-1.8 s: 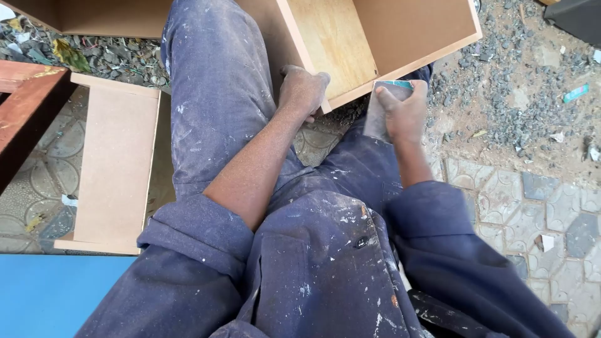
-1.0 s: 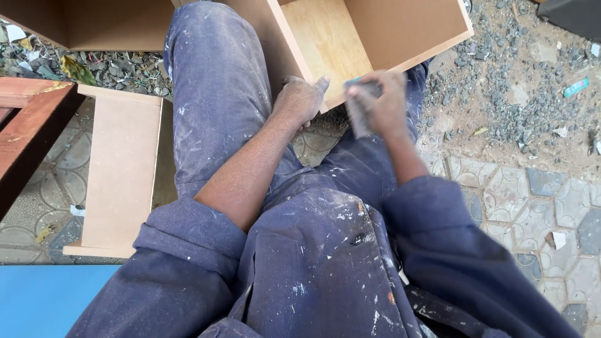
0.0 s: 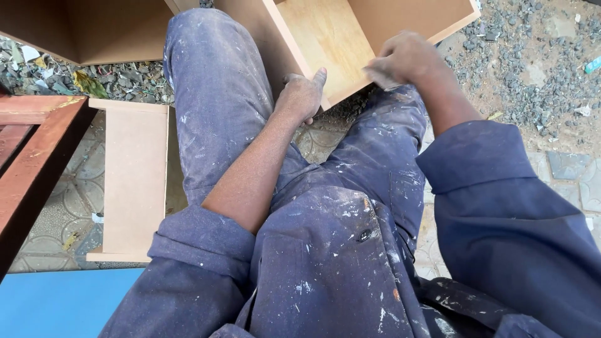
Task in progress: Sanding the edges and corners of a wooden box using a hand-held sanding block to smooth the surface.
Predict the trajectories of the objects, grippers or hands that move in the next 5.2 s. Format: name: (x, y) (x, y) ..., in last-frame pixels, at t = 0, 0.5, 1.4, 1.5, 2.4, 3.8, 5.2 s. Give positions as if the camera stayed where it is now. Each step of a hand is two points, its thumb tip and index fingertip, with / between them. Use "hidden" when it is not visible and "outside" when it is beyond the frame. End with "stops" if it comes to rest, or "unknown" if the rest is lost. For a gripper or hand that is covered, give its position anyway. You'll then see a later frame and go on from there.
grey and teal sanding block: (382, 75) (348, 97) (343, 91) (339, 88) (331, 87) (385, 57) (348, 100)
left hand: (319, 69)/(284, 82) (318, 69)/(285, 80) (324, 72)/(289, 81) (322, 71)/(289, 80) (319, 77)/(278, 66) stops
right hand: (366, 63)/(383, 66) (359, 136)/(343, 81) (368, 119)/(339, 90) (363, 103)/(331, 90) (343, 103)/(328, 103) (391, 85)/(383, 55) (339, 94)/(355, 100)

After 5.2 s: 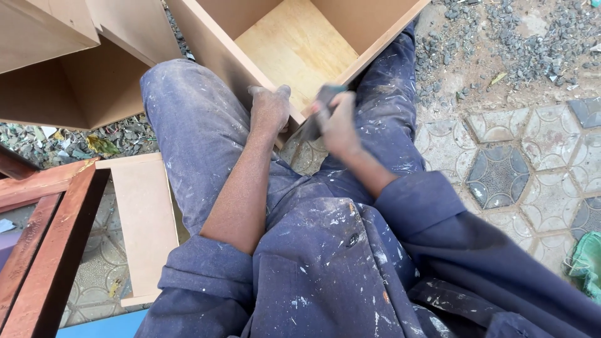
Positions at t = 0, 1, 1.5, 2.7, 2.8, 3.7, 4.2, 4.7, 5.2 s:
grey and teal sanding block: (324, 106) (376, 57) (376, 56) (344, 92) (327, 121) (341, 97) (361, 102) (348, 98) (329, 114)
open wooden box with plywood bottom: (300, 26) (300, 22) (297, 27) (298, 29) (300, 29) (299, 40) (298, 35) (299, 35) (302, 29)
right hand: (313, 102)/(332, 103) (372, 47)/(385, 53) (363, 57)/(388, 49) (342, 119)/(341, 80) (326, 148)/(319, 107) (342, 121)/(335, 84) (342, 114)/(366, 83) (326, 117)/(348, 83) (313, 116)/(324, 96)

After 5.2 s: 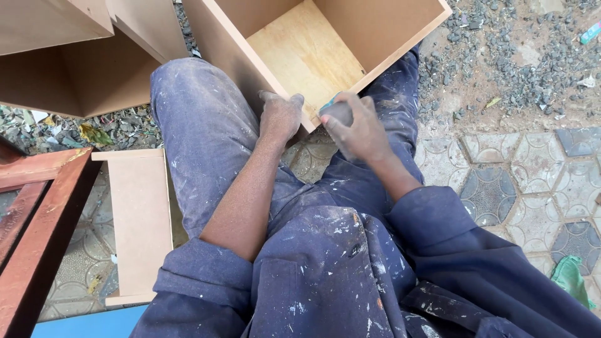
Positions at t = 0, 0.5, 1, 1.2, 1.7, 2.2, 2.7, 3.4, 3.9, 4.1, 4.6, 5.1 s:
grey and teal sanding block: (337, 119) (344, 119) (371, 98) (331, 123) (357, 105) (346, 108) (345, 111) (348, 115) (373, 95) (332, 129) (328, 126) (327, 114)
open wooden box with plywood bottom: (316, 33) (316, 40) (314, 44) (312, 46) (313, 45) (312, 45) (313, 43) (317, 45) stops
left hand: (301, 102)/(265, 97) (298, 102)/(264, 97) (298, 101)/(262, 98) (298, 103)/(262, 100) (298, 100)/(261, 97) (298, 98)/(264, 95) (300, 98)/(265, 94) (302, 97)/(264, 94) (293, 96)/(260, 93) (294, 98)/(262, 95) (292, 97)/(268, 97) (292, 92)/(265, 93)
right hand: (321, 120)/(333, 101) (331, 114)/(339, 96) (358, 96)/(372, 78) (316, 129)/(330, 109) (343, 101)/(357, 83) (339, 95)/(355, 85) (362, 91)/(366, 94) (336, 101)/(352, 92) (360, 85)/(375, 73) (321, 121)/(331, 105) (314, 121)/(324, 106) (314, 106)/(327, 90)

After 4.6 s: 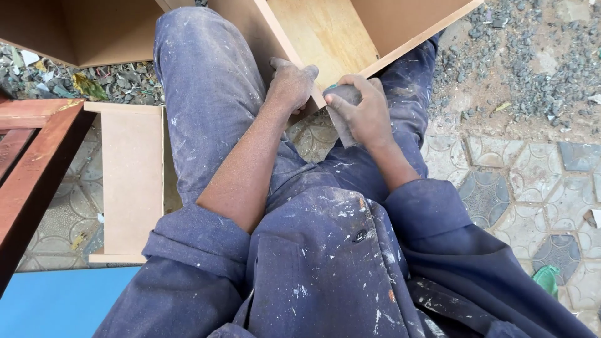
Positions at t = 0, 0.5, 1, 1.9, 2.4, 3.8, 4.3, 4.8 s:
grey and teal sanding block: (342, 108) (341, 95) (342, 100) (354, 92) (365, 73) (393, 60) (385, 79) (365, 87)
open wooden box with plywood bottom: (342, 21) (341, 19) outside outside (342, 0) (338, 4) outside outside
left hand: (308, 71)/(280, 68) (307, 66)/(277, 64) (314, 69)/(275, 62) (338, 89)/(332, 89) (317, 66)/(314, 55) (328, 68)/(336, 62) (331, 75)/(337, 69) (345, 75)/(328, 87)
right hand: (328, 100)/(340, 86) (329, 84)/(345, 70) (326, 95)/(343, 78) (339, 93)/(354, 68) (376, 95)/(364, 63) (387, 92)/(394, 51) (358, 98)/(402, 60) (357, 72)/(388, 72)

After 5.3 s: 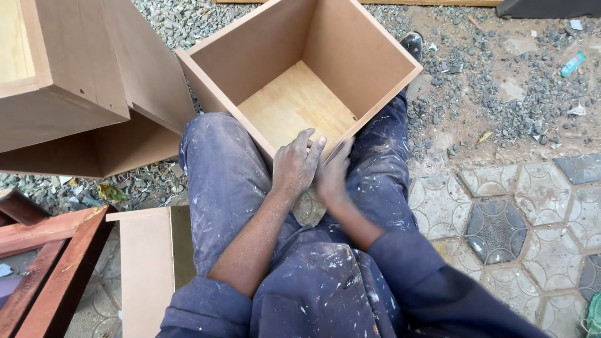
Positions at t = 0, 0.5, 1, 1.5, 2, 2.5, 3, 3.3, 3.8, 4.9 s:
grey and teal sanding block: (335, 153) (323, 153) (315, 160) (338, 148) (339, 151) (318, 176) (343, 154) (333, 158) (343, 156) (343, 150)
open wooden box with plywood bottom: (300, 77) (300, 83) (295, 90) (299, 94) (299, 97) (298, 118) (306, 140) (305, 137) (305, 128) (301, 122)
left hand: (322, 141)/(313, 132) (316, 135)/(307, 127) (302, 127)/(303, 125) (294, 135)/(298, 134) (294, 135)/(299, 137) (296, 138)/(301, 142) (293, 137)/(296, 148) (294, 138)/(298, 149) (307, 144)/(303, 155) (310, 137)/(306, 159)
right hand: (315, 132)/(350, 130) (310, 158)/(330, 132) (300, 171)/(311, 140) (327, 150)/(340, 128) (327, 149)/(343, 126) (309, 167)/(315, 149) (331, 142)/(354, 134) (316, 150)/(341, 135) (327, 144)/(353, 136) (327, 137)/(352, 131)

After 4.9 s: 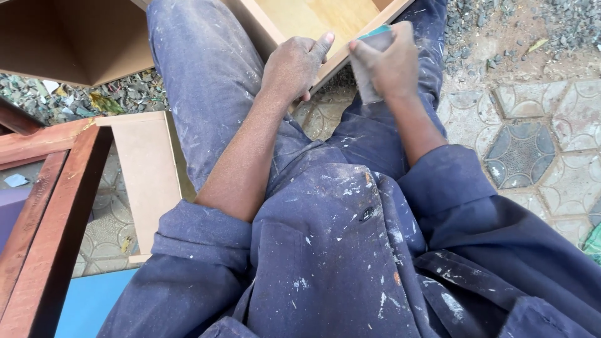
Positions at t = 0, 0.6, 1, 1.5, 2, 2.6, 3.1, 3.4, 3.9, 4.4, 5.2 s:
grey and teal sanding block: (370, 61) (340, 79) (353, 72) (384, 53) (358, 63) (360, 63) (385, 44) (346, 78) (356, 71) (334, 73) (338, 73)
open wooden box with plywood bottom: (319, 14) outside outside outside outside outside outside outside outside outside outside
left hand: (331, 36)/(322, 70) (325, 29)/(316, 68) (329, 32)/(316, 68) (332, 32)/(319, 70) (334, 33)/(326, 70) (330, 55)/(328, 63) (301, 52)/(268, 45) (304, 53)/(274, 52) (304, 56)/(275, 53) (303, 51)/(274, 49) (307, 50)/(286, 53)
right hand: (351, 41)/(384, 34) (320, 76)/(351, 51) (331, 60)/(363, 40) (366, 37)/(404, 15) (339, 56)/(371, 29) (346, 50)/(360, 35) (375, 26)/(389, 18) (332, 68)/(342, 52) (339, 63)/(350, 43) (323, 53)/(331, 53) (320, 62)/(328, 66)

